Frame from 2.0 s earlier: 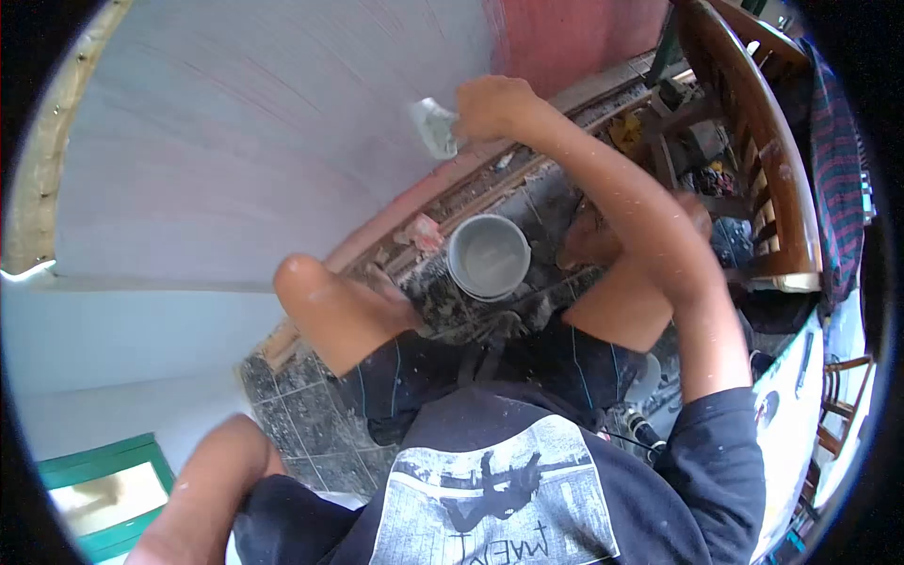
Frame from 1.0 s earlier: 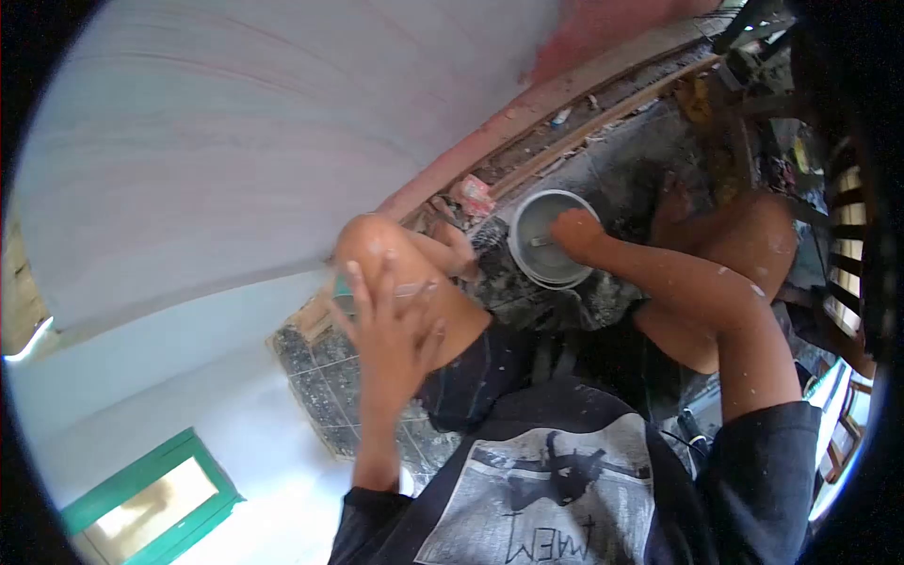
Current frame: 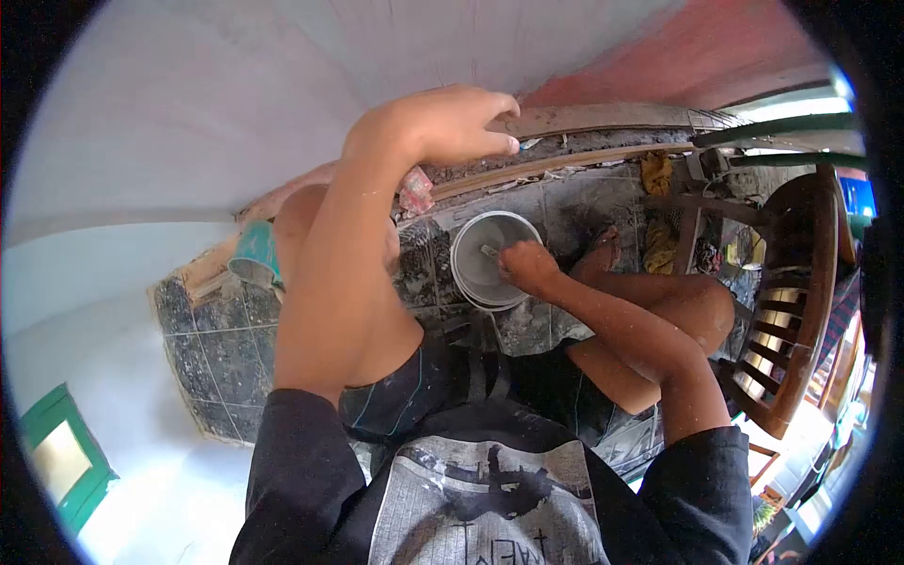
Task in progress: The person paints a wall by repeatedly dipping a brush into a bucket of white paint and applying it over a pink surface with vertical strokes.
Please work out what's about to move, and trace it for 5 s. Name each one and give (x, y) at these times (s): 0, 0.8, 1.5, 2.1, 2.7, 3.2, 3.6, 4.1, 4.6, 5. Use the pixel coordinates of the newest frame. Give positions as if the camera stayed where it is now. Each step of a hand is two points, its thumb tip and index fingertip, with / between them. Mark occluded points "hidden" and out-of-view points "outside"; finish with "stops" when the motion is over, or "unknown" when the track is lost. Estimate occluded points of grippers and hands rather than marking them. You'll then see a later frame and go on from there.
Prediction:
wide paint brush: (490, 253) (513, 253) (532, 242) (542, 294) (548, 302) (528, 294) (517, 281) (526, 300) stops
left hand: (506, 149)/(503, 119) (499, 132)/(495, 108) (513, 163)/(504, 129) (491, 166)/(484, 132) (518, 172)/(509, 135) (504, 174)/(506, 143) (503, 173)/(505, 137) stops
right hand: (505, 268)/(513, 265) (537, 266)/(545, 264) (540, 264)/(549, 256) (568, 292)/(578, 297) (583, 330)/(581, 324) (560, 330)/(562, 328) (518, 331)/(526, 323) (538, 334)/(551, 338) stops

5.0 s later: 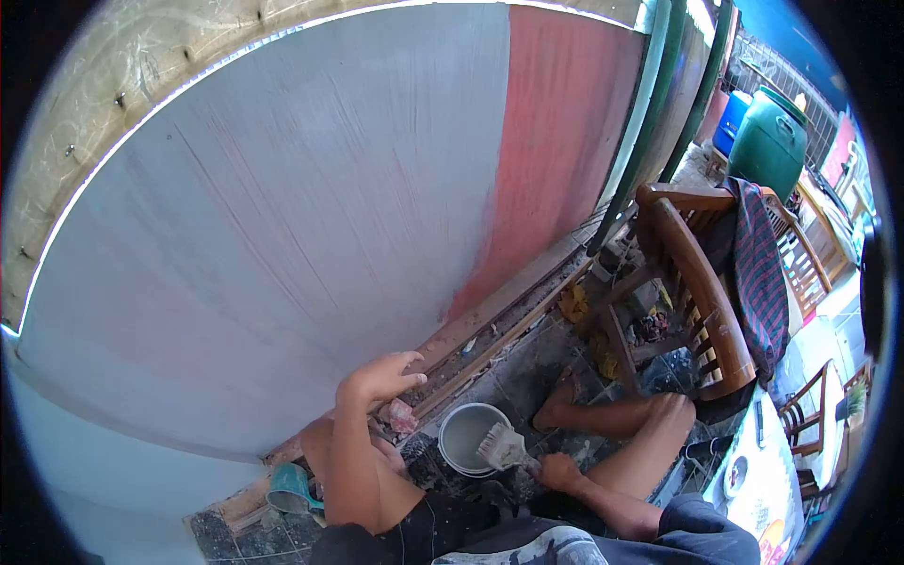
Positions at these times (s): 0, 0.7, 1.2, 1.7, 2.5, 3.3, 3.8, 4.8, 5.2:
wide paint brush: (508, 451) (511, 453) (512, 444) (579, 145) (550, 157) (541, 133) outside (563, 21) (565, 37)
left hand: (424, 380)/(420, 358) (429, 378)/(425, 359) (424, 378)/(419, 358) (427, 376)/(423, 357) (446, 380)/(442, 360) (434, 384)/(429, 363) stops
right hand: (527, 471)/(546, 468) (534, 472)/(544, 467) (534, 462)/(540, 449) (607, 191)/(604, 177) (577, 161)/(578, 154) (572, 137)/(573, 130) (592, 13)/(595, 18) (587, 50)/(593, 49) (591, 57)/(594, 53)

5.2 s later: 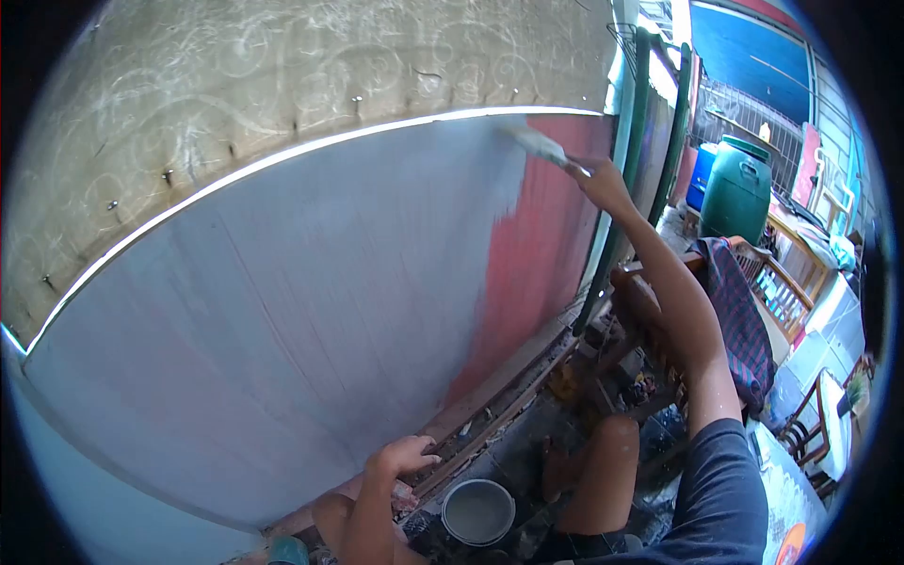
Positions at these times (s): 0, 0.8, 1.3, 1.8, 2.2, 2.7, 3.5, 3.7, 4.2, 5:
wide paint brush: (542, 147) (534, 170) (517, 325) (519, 243) (508, 312) (534, 249) (524, 295) (537, 257) (525, 272) (498, 350)
right hand: (564, 165)/(567, 158) (555, 186)/(559, 179) (534, 324)/(547, 317) (536, 268)/(539, 256) (524, 319)/(535, 315) (548, 270)/(551, 257) (540, 307)/(546, 301) (544, 286)/(548, 276) (534, 304)/(538, 296) (517, 348)/(522, 348)

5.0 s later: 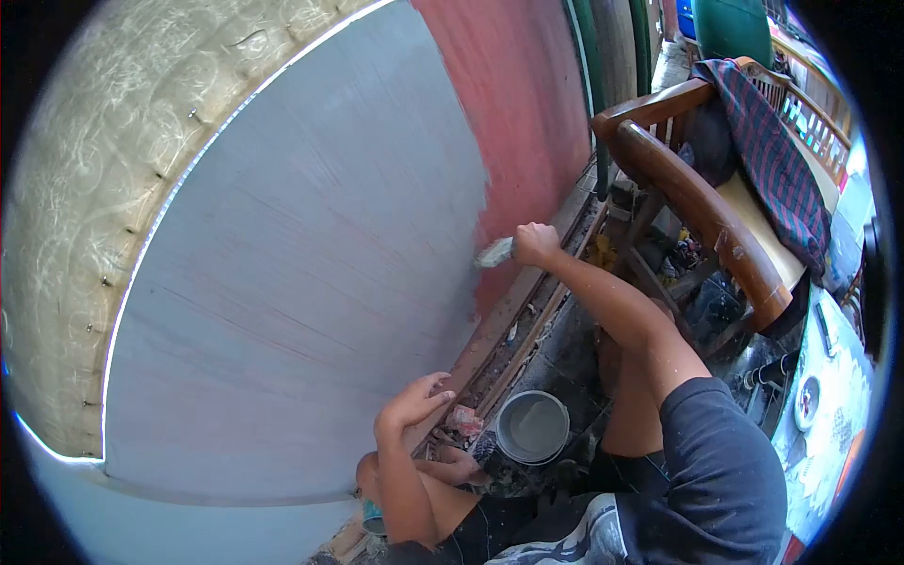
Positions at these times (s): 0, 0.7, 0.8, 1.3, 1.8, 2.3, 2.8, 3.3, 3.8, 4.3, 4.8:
wide paint brush: (497, 251) (484, 201) (496, 232) (446, 77) (491, 201) (483, 168) (479, 206) (485, 226) (453, 133) (486, 308) (346, 100)
left hand: (452, 394)/(447, 376) (449, 396)/(445, 378) (450, 396)/(446, 378) (445, 397)/(441, 378) (442, 394)/(438, 374) (442, 398)/(437, 375) (449, 400)/(446, 381) (445, 397)/(442, 377) (445, 399)/(441, 379) (433, 408)/(429, 388) (429, 409)/(425, 389)
right hand: (516, 243)/(524, 241) (502, 222)/(504, 206) (515, 245)/(519, 231) (472, 69)/(480, 56) (508, 223)/(513, 205) (498, 168)/(512, 155) (497, 231)/(502, 213) (507, 228)/(521, 216) (481, 173)/(486, 150) (504, 311)/(508, 296) (386, 135)/(383, 107)

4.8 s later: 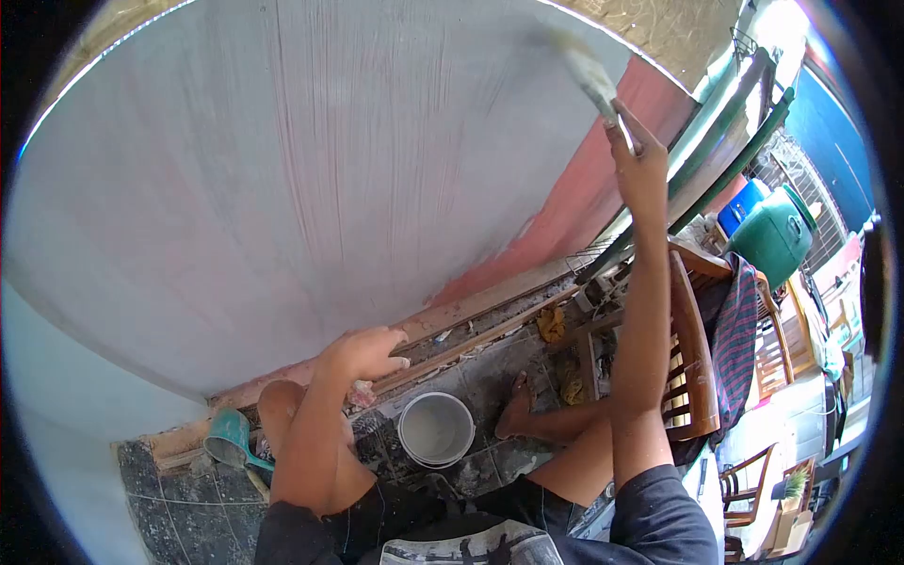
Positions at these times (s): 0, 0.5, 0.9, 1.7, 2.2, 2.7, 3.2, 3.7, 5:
wide paint brush: (595, 83) (456, 283) (556, 43) (479, 115) (388, 320) (369, 137) (378, 211) (396, 300) (407, 261)
left hand: (405, 363)/(402, 342) (403, 365)/(400, 343) (407, 362)/(404, 338) (396, 358)/(393, 332) (426, 425)/(439, 407) (418, 497)/(426, 473) (409, 523)/(429, 497) (436, 494)/(441, 474) (447, 459)/(439, 445)
right hand: (597, 132)/(606, 114) (474, 296)/(485, 287) (564, 104)/(576, 85) (509, 161)/(523, 147) (403, 342)/(407, 322) (377, 221)/(388, 180) (392, 282)/(400, 246) (411, 331)/(413, 306) (413, 306)/(417, 284)

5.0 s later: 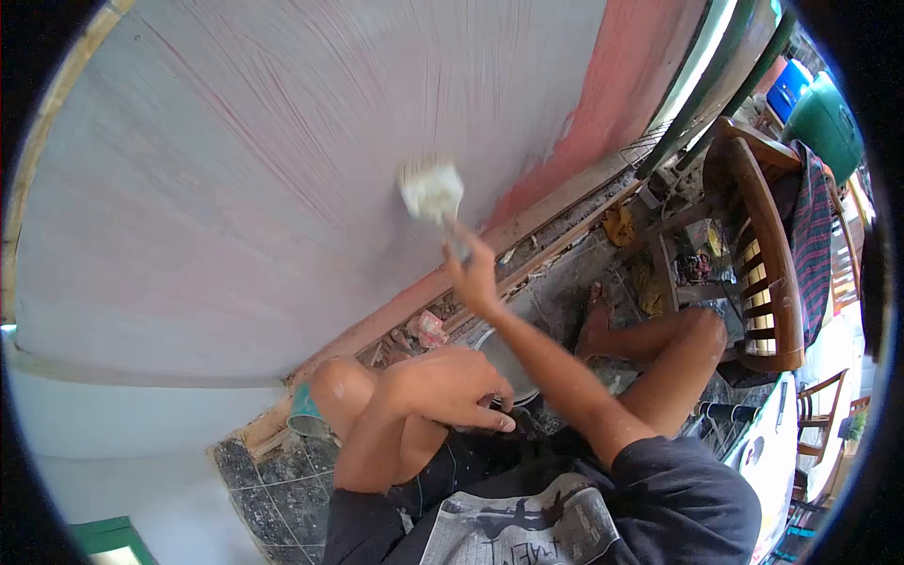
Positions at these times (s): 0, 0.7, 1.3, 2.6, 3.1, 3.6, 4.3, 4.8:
wide paint brush: (434, 195) (517, 330) (527, 368) (508, 359) (503, 360) (518, 365) (531, 382) (522, 379)
left hand: (505, 426)/(499, 405) outside outside (360, 483)/(345, 473) (444, 551)/(439, 538) (312, 433)/(297, 411) (389, 415)/(386, 384) (379, 411)/(373, 382)
right hand: (453, 243)/(452, 218) (556, 334)/(553, 319) (544, 355)/(545, 337) (523, 358)/(523, 352) (512, 371)/(518, 361) (534, 360)/(533, 351) (560, 395)/(559, 384) (559, 400)/(569, 391)

